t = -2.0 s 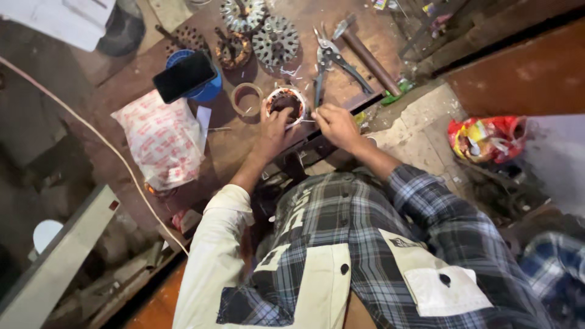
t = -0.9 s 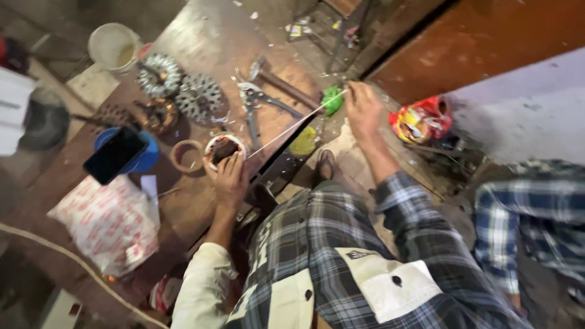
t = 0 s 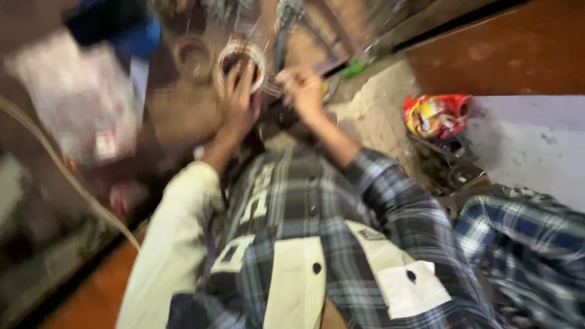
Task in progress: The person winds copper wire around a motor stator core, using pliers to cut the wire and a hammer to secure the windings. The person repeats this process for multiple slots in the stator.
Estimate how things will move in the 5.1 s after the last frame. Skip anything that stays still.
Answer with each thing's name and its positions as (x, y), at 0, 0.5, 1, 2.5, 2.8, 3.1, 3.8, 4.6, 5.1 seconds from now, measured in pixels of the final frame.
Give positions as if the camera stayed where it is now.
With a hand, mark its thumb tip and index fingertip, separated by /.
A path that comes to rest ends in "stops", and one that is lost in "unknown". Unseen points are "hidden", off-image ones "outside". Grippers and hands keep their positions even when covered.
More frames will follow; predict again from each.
white-rimmed stator with copper windings: (240, 64) (252, 69) (255, 62) (261, 73) (262, 73) (254, 87) (248, 77) (254, 86) (259, 71)
white binding thread: (271, 89) (286, 95) (283, 79) (280, 96) (282, 93) (306, 93) (307, 98) (274, 90) (278, 78)
left hand: (260, 87)/(252, 66) (272, 90)/(251, 66) (273, 78)/(253, 52) (273, 98)/(261, 75) (276, 101)/(271, 87) (269, 109)/(265, 100) (262, 102)/(265, 87) (269, 99)/(254, 77) (274, 102)/(265, 70)
right hand: (288, 78)/(286, 79) (293, 86)/(296, 85) (277, 77)/(282, 70) (282, 98)/(305, 108) (284, 95)/(302, 99) (339, 84)/(343, 79) (357, 100)/(349, 89) (283, 47)/(280, 50) (289, 76)/(286, 74)

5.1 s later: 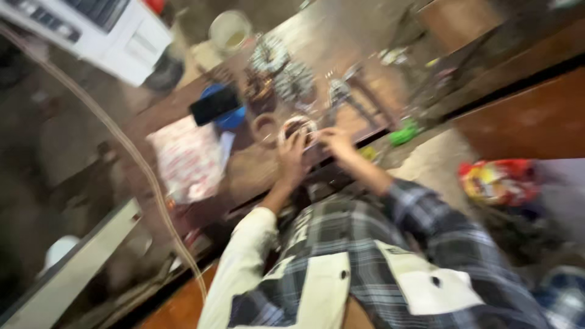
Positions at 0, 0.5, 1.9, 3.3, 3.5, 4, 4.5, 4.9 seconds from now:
white binding thread: (314, 141) (328, 151) (320, 150) (345, 132) (327, 141) (321, 131) (320, 142) (331, 147)
left hand: (309, 157)/(303, 132) (306, 150)/(292, 131) (309, 150)/(296, 129) (308, 151)/(302, 125) (312, 148)/(303, 127) (314, 142)/(307, 126) (318, 145)/(314, 128) (318, 146)/(310, 127)
right hand: (323, 139)/(320, 138) (345, 129)/(346, 131) (328, 138)/(328, 137) (395, 87)/(393, 85) (348, 110)/(344, 99) (323, 125)/(328, 115) (322, 138)/(324, 129) (343, 145)/(344, 142)

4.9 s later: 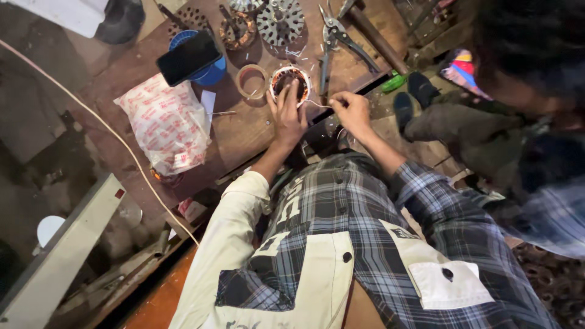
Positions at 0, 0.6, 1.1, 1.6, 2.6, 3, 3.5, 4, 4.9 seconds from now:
white-rimmed stator with copper windings: (289, 87) (292, 89) (290, 87) (295, 89) (295, 88) (297, 90) (303, 80) (309, 80) (272, 99)
white binding thread: (319, 104) (316, 106) (315, 105) (321, 105) (318, 105) (326, 100) (321, 96) (326, 104) (306, 97)
left hand: (305, 104)/(294, 82) (306, 105)/(288, 81) (306, 104)/(294, 82) (310, 106)/(307, 87) (310, 105)/(293, 83) (310, 105)/(296, 80) (306, 108)/(314, 98) (320, 104)/(315, 91) (285, 111)/(278, 105)
right hand: (332, 101)/(334, 98) (321, 99)/(322, 96) (319, 84)/(318, 85) (332, 96)/(333, 94) (320, 106)/(315, 100) (333, 66)/(325, 67) (322, 100)/(324, 110) (325, 100)/(341, 102) (320, 75)/(318, 68)

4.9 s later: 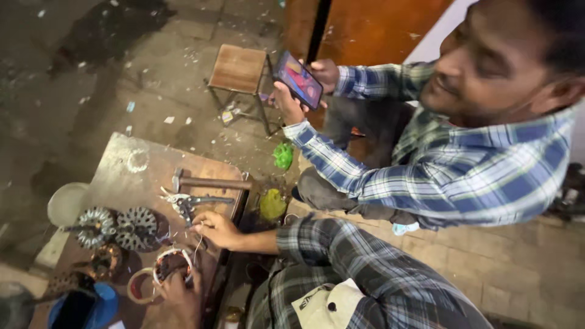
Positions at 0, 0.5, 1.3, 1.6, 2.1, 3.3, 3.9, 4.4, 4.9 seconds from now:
white-rimmed stator with copper windings: (174, 267) (185, 246) (187, 242) (189, 244) (189, 244) (188, 243) (189, 243) (178, 250) (173, 257)
white binding thread: (197, 246) (196, 256) (224, 238) (222, 239) (220, 241) (218, 236) (217, 243) (198, 251) (197, 254)
left hand: (192, 267)/(183, 267) (205, 250)/(180, 242) (209, 245)/(184, 239) (208, 245)/(188, 240) (210, 246)/(188, 240) (206, 256)/(192, 242) (205, 256)/(204, 247) (197, 255)/(195, 249) (194, 258)/(191, 254)
right hand: (195, 223)/(190, 220) (189, 243)/(186, 242) (230, 223)/(233, 225) (224, 222)/(228, 224) (219, 227)/(221, 227) (218, 225)/(217, 226) (212, 242)/(225, 241) (200, 248)/(213, 246) (203, 254)/(208, 248)

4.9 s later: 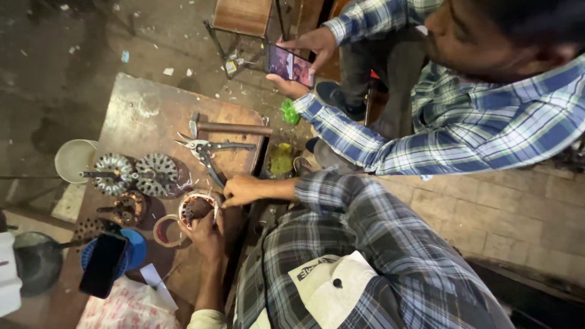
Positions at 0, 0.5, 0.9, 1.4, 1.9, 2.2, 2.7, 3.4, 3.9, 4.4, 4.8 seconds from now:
white-rimmed stator with copper windings: (198, 210) (208, 202) (207, 198) stops
white binding thread: (220, 207) (216, 195) (226, 189) (241, 196) (236, 192) (225, 193) (252, 238) (234, 191) stops
left hand: (219, 211)/(215, 207) (224, 204)/(198, 199) (230, 203)/(208, 193) (230, 201)/(201, 196) (228, 199)/(199, 196) (227, 199)/(199, 196) (231, 198)/(204, 195) (231, 198)/(206, 193) (229, 204)/(208, 194) stops
right hand: (226, 207)/(230, 201) (218, 188)/(213, 184) (224, 186)/(223, 186) (247, 189)/(249, 187) (235, 190)/(234, 187) (228, 195)/(219, 183) (219, 197)/(201, 186) (234, 181)/(231, 171) (243, 190)/(239, 189) stops

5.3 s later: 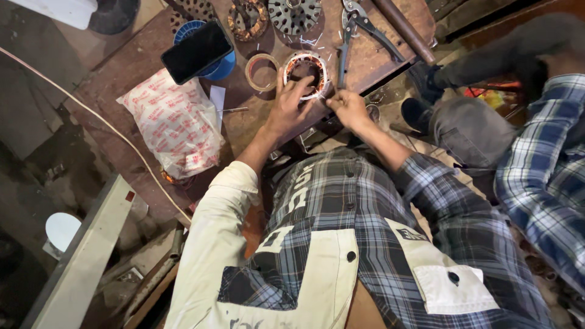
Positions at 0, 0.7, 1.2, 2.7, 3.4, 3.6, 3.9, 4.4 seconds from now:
white binding thread: (325, 101) (322, 102) (321, 93) (317, 109) (309, 110) (304, 127) (306, 120) (309, 148)
left hand: (314, 101)/(312, 78) (316, 102)/(315, 78) (315, 103)/(318, 94) (312, 112)/(319, 97) (311, 109)/(304, 105) (306, 121)/(306, 123) (311, 129)/(310, 130) (319, 104)/(327, 82)
right hand: (328, 104)/(331, 105) (320, 104)/(328, 98) (326, 108)/(328, 105) (327, 123)/(326, 118) (318, 117)/(315, 117) (313, 128)/(314, 126) (307, 119)/(306, 118) (324, 128)/(323, 125)

